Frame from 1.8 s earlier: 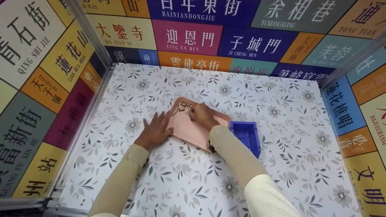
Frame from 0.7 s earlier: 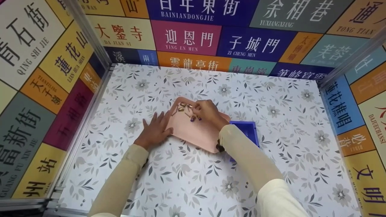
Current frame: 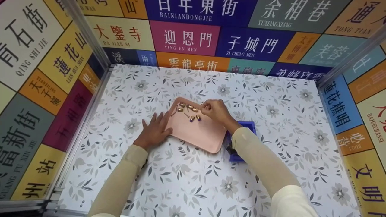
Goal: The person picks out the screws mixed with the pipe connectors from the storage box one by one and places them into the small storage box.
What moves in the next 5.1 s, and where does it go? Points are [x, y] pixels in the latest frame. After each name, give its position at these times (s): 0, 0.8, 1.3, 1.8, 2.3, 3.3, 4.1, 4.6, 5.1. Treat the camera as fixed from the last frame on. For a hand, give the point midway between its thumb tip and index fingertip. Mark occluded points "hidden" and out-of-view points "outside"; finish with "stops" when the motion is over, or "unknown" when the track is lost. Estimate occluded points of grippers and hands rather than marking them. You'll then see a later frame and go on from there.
small brass screw: [201, 106] [211, 106] [221, 111] [232, 116] [238, 120] [240, 125] [240, 126] hidden hidden
right hand: [206, 106] [216, 107] [225, 109] [236, 114] [241, 120] [245, 124] [245, 125] [244, 125] [235, 124]

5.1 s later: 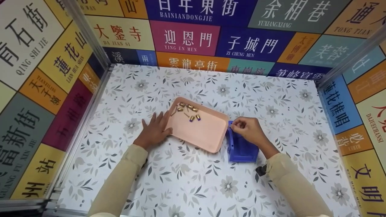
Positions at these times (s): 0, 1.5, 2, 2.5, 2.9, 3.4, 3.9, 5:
right hand: [235, 123] [201, 112] [196, 107] [193, 106] [191, 107] [190, 109] stops

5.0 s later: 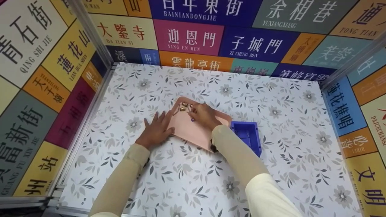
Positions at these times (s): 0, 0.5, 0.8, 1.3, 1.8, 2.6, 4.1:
small brass screw: [189, 113] [189, 113] [190, 112] [196, 109] [204, 107] [225, 113] [242, 125]
right hand: [194, 111] [194, 111] [194, 110] [202, 108] [209, 106] [230, 113] [248, 125]

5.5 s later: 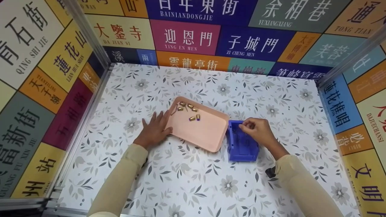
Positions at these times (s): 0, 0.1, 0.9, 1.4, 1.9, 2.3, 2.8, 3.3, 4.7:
right hand: [245, 124] [244, 124] [237, 121] [228, 119] [222, 117] [213, 114] [203, 112] [197, 108] [189, 107]

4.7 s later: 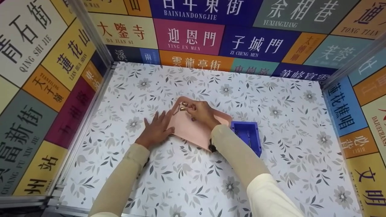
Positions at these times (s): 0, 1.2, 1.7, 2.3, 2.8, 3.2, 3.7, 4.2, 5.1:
small brass screw: hidden [188, 109] [188, 109] [190, 108] [194, 107] [198, 106] [204, 105] [213, 106] [232, 112]
right hand: [191, 107] [193, 108] [194, 110] [196, 107] [200, 106] [202, 105] [210, 104] [218, 105] [236, 112]

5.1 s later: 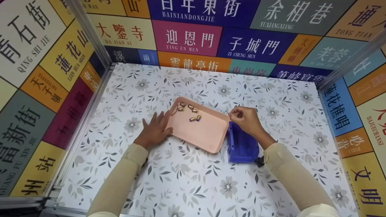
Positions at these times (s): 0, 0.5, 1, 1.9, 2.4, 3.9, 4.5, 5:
small brass screw: [229, 113] [239, 120] [243, 126] hidden hidden hidden hidden hidden
right hand: [233, 112] [243, 120] [248, 125] [242, 125] [226, 118] [189, 101] [188, 102] [188, 104]

